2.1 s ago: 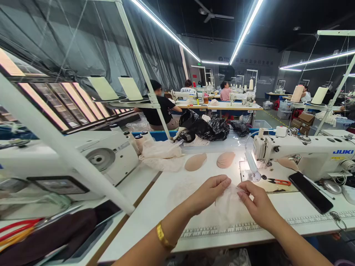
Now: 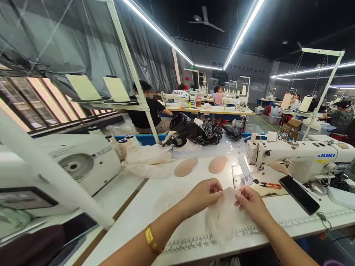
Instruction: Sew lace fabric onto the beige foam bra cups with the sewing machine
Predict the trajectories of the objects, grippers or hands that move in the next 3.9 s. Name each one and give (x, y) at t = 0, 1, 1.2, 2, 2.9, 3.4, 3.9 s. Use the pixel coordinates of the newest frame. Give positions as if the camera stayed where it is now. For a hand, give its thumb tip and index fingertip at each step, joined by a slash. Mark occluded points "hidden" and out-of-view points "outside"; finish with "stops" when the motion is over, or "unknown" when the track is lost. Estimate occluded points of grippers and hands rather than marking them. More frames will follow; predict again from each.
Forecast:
sheer pale lace piece: (223, 214) (230, 179) (225, 177) (226, 175) (230, 171) stops
left hand: (221, 196)/(220, 197) (228, 200)/(223, 203) (228, 196)/(230, 200) (237, 193)/(239, 196) (241, 185)/(240, 191) (242, 184)/(241, 189) (239, 181)/(238, 185)
right hand: (236, 192)/(236, 197) (242, 193)/(239, 198) (247, 190)/(242, 196) (253, 192)/(245, 198) (254, 188)/(248, 190) stops

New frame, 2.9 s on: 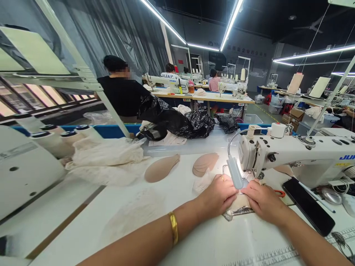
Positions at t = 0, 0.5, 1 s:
left hand: (235, 194)/(233, 201) (235, 192)/(234, 198) (232, 187)/(230, 192)

